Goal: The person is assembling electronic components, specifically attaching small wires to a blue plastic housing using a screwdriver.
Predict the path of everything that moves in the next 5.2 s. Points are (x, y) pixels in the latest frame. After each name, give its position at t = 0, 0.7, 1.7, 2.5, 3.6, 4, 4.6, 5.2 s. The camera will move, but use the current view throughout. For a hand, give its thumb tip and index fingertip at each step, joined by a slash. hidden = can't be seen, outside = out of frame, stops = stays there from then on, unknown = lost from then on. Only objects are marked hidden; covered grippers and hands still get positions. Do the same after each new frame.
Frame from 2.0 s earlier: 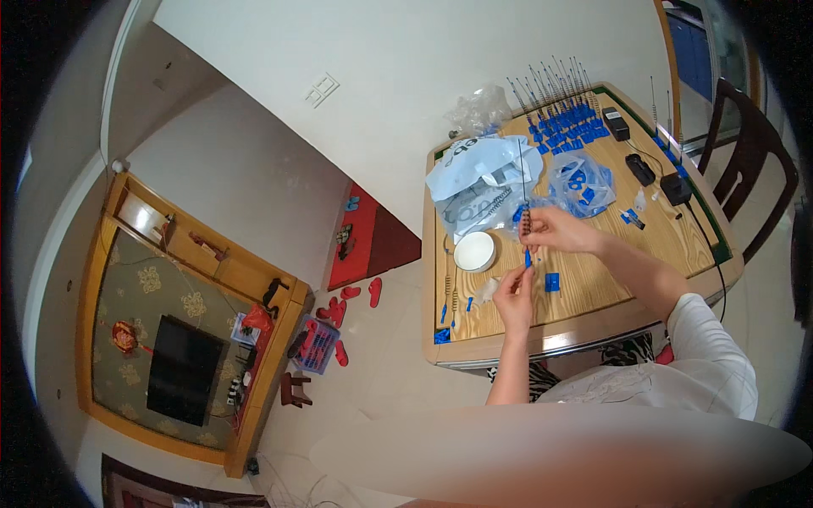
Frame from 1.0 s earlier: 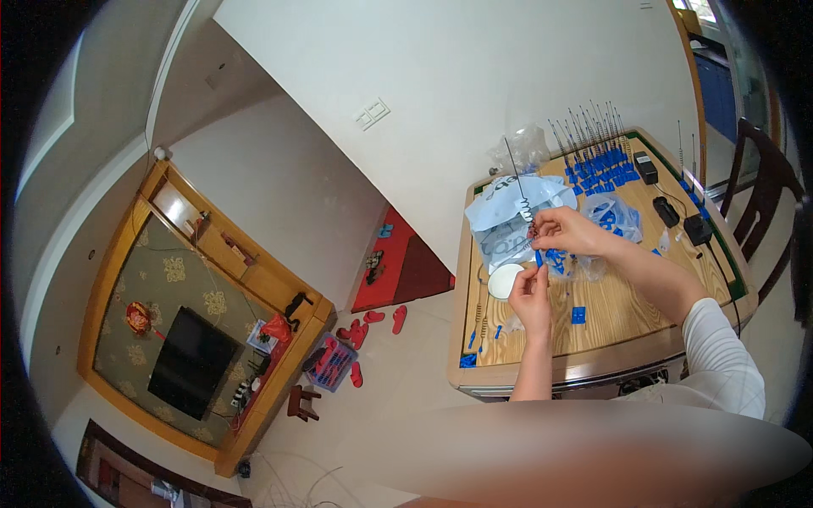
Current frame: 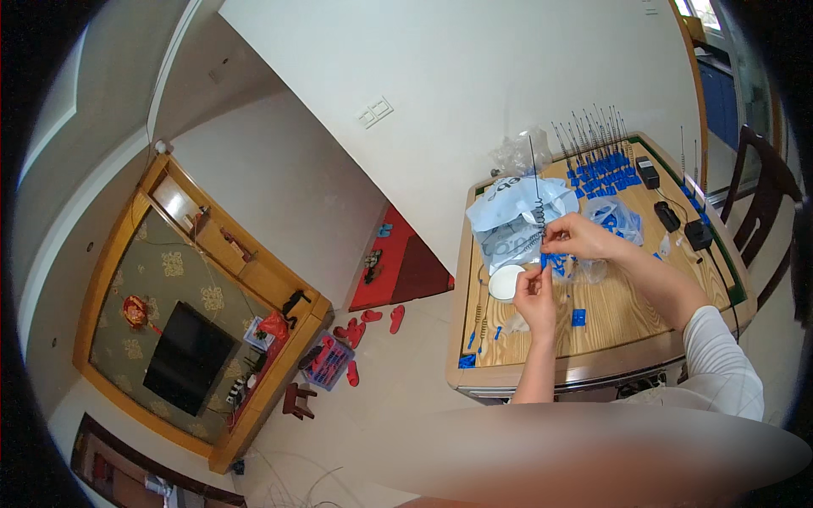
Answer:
coiled black antenna wire: (539, 207) (545, 206) (598, 244) (599, 260) (507, 249) (507, 248) (467, 266) (459, 286)
small blue connector stem: (544, 262) (546, 263) (562, 285) (564, 294) (521, 296) (522, 297) (498, 307) (489, 317)
left hand: (547, 268)/(543, 270) (548, 269)/(544, 271) (557, 292)/(554, 286) (556, 300)/(555, 299) (524, 302)/(523, 302) (524, 303)/(524, 302) (498, 311)/(504, 310) (485, 320)/(492, 321)
right hand: (546, 252)/(549, 250) (549, 254)/(546, 252) (572, 278)/(570, 275) (575, 291)/(573, 283) (522, 286)/(523, 285) (522, 287)/(524, 286) (494, 300)/(500, 293) (481, 310)/(488, 303)

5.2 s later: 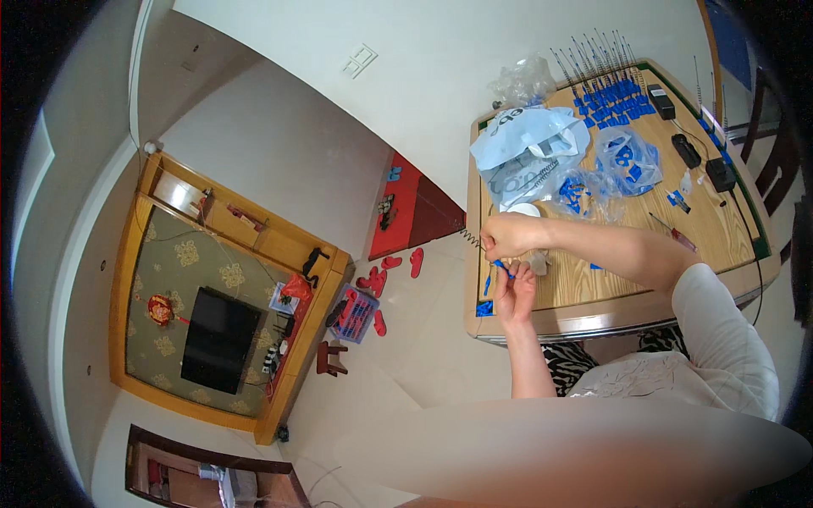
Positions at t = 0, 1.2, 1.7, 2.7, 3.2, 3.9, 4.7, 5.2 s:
coiled black antenna wire: (465, 234) (524, 194) (546, 197) (622, 179) (631, 199) (650, 206) (651, 202) (617, 220)
small blue connector stem: (500, 265) (526, 255) (532, 258) (557, 252) (565, 244) stops
left hand: (496, 268)/(504, 269) (530, 262)/(527, 262) (534, 265)/(530, 263) (558, 254)/(555, 250) (566, 249)/(562, 240) stops
right hand: (491, 258)/(498, 250) (528, 247)/(530, 244) (540, 249)/(533, 243) (600, 204)/(600, 202) (628, 218)/(630, 217) (636, 213)/(636, 211) (637, 212)/(636, 209) (630, 240)/(633, 239)

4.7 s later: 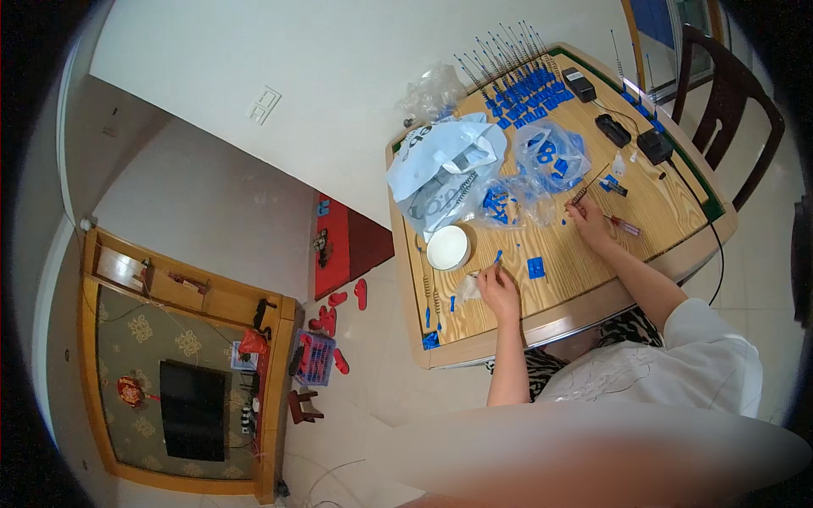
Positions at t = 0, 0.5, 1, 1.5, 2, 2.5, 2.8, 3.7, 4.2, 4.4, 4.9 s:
coiled black antenna wire: (583, 193) (550, 221) (549, 228) stops
small blue connector stem: (498, 257) (499, 257) (493, 263) (516, 257) (526, 264) (523, 269) (524, 269) (525, 270) (523, 272) (522, 270) (490, 297)
square blue plastic housing: (536, 267) (536, 267) (536, 267) (536, 267) (536, 267) (536, 267) (536, 267) (535, 270) (534, 270) (531, 270) (507, 291)
left hand: (501, 270)/(497, 264) (501, 265)/(495, 259) (498, 265)/(496, 260) (526, 268)/(519, 260) (539, 272)/(524, 254) (535, 270)/(525, 261) (533, 269)/(524, 260) (530, 270)/(526, 263) (530, 273)/(525, 265) (527, 273)/(523, 265) (496, 293)/(494, 279)
right hand: (570, 207)/(569, 204) (568, 239)/(570, 237) (569, 239)/(569, 228) (524, 258)/(525, 252) (529, 259)/(531, 254) (525, 263)/(529, 255) (527, 263)/(530, 256) (546, 262)/(540, 254) (539, 263)/(540, 261) (535, 264)/(537, 263) (523, 294)/(523, 287)

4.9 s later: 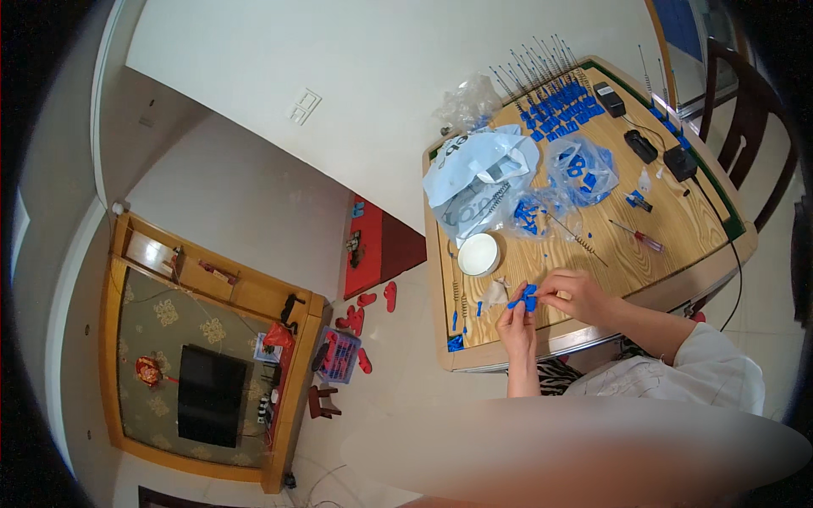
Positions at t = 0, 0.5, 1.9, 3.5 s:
small blue connector stem: (514, 304) (508, 313) (555, 296) (552, 284)
square blue plastic housing: (530, 297) (525, 307) (560, 287) (560, 287)
left hand: (520, 301)/(520, 287) (515, 312)/(516, 299) (564, 293)/(553, 282) (550, 283)/(550, 275)
right hand: (545, 302)/(546, 295) (541, 317)/(542, 310) (569, 290)/(569, 283) (567, 291)/(560, 279)

